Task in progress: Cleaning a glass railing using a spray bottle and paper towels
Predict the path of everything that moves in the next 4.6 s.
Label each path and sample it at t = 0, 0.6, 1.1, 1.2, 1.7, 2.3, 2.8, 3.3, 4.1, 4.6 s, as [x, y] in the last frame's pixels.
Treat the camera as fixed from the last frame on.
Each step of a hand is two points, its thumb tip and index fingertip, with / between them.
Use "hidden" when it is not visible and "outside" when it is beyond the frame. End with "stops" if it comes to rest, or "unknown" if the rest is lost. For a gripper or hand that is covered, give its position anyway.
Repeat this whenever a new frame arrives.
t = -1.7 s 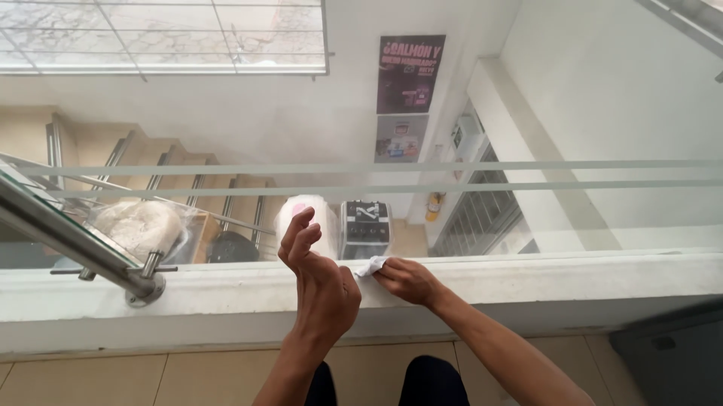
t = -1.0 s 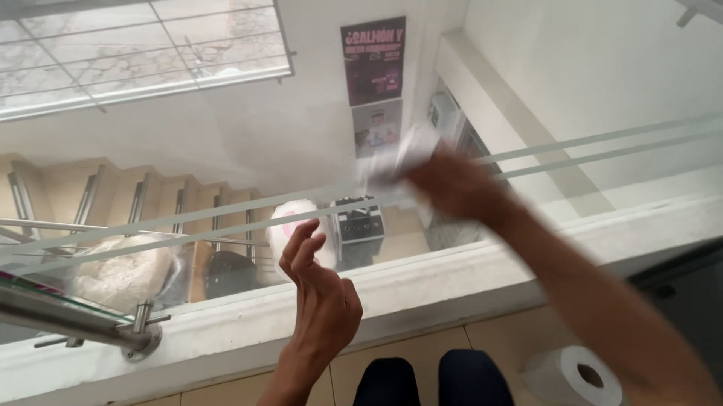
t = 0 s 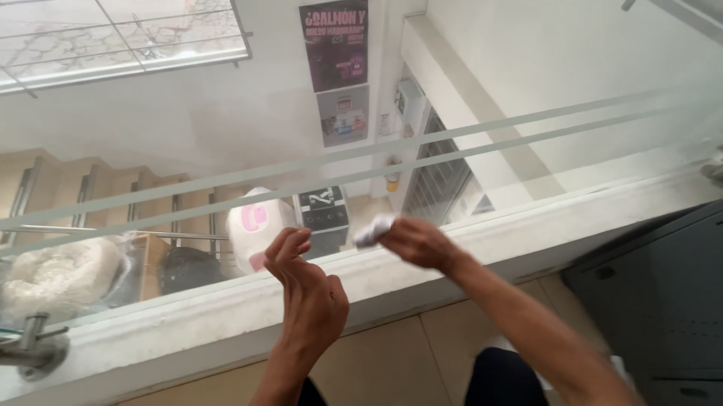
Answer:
crumpled white paper towel: [375, 230] [371, 155] [417, 226] [439, 195] [486, 115] [491, 129] [466, 198] [504, 165] outside outside
left hand: [316, 291]/[313, 238] [356, 281]/[346, 229] [376, 246]/[373, 192] [379, 238]/[378, 184] [402, 186]/[421, 120] [399, 175]/[421, 114] [414, 172]/[419, 109] [425, 171]/[428, 109] [398, 176]/[397, 126] [393, 177]/[396, 122]
right hand: [379, 233]/[371, 234] [382, 179]/[360, 169] [422, 234]/[419, 235] [445, 202]/[438, 202] [492, 135]/[481, 138] [494, 144]/[482, 139] [467, 201]/[457, 205] [511, 175]/[499, 174] [516, 6]/outside outside

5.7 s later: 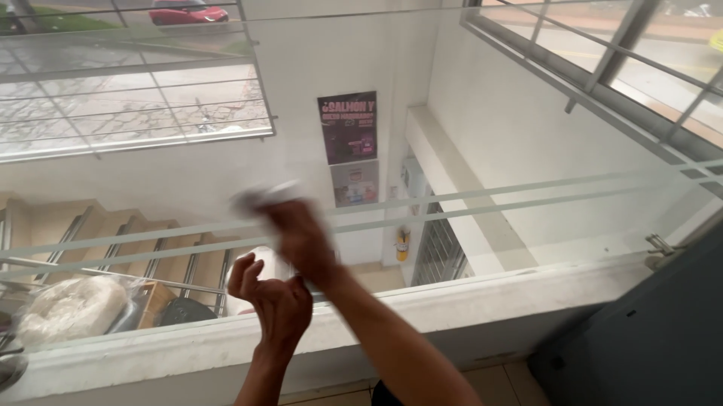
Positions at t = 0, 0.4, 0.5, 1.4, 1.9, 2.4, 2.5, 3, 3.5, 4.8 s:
crumpled white paper towel: [269, 198] [412, 194] [486, 183] [431, 221] [568, 218] [509, 228] [561, 227] [371, 274] [565, 268] [357, 321]
left hand: [279, 287]/[263, 266] [341, 267]/[353, 222] [361, 262]/[375, 216] [362, 259]/[371, 214] [382, 260]/[376, 214] [350, 284]/[341, 255] [350, 288]/[339, 260] [360, 299]/[356, 263] [357, 300]/[366, 254] [304, 353]/[283, 315]
right hand: [280, 215]/[261, 204] [411, 219]/[405, 198] [473, 202]/[478, 184] [438, 228]/[418, 220] [552, 224]/[560, 218] [507, 234]/[500, 227] [544, 231]/[549, 224] [388, 281]/[376, 275] [561, 272]/[557, 265] [365, 323]/[363, 305]

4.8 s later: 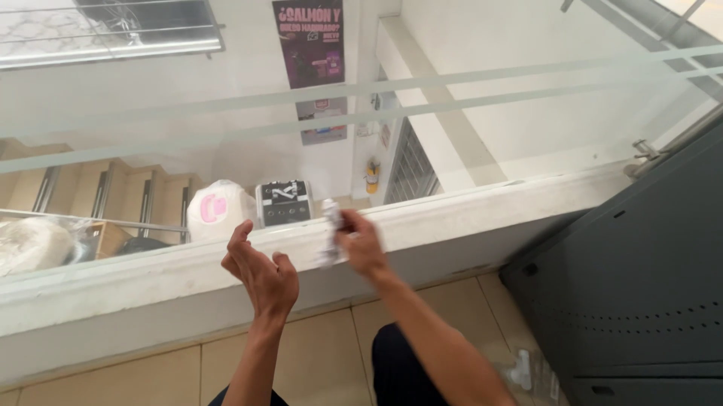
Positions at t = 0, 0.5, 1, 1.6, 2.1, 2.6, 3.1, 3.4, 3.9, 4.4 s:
crumpled white paper towel: [331, 231] [345, 233] [264, 257] [306, 240] [311, 244] [316, 266] [327, 284] [333, 278] [327, 289] hidden
left hand: [277, 262]/[250, 224] [270, 266]/[241, 230] [256, 265]/[226, 252] [295, 247]/[280, 234] [296, 249]/[288, 239] [290, 265]/[287, 256] [290, 267]/[317, 261] [324, 282]/[320, 266] [336, 281]/[339, 264] [329, 278]/[337, 295]
right hand: [339, 232]/[336, 215] [346, 249]/[338, 241] [265, 262]/[260, 257] [309, 242]/[299, 229] [319, 241]/[306, 230] [331, 262]/[327, 248] [351, 277]/[325, 273] [342, 271]/[342, 253] [339, 296]/[328, 293] [362, 292]/[359, 280]

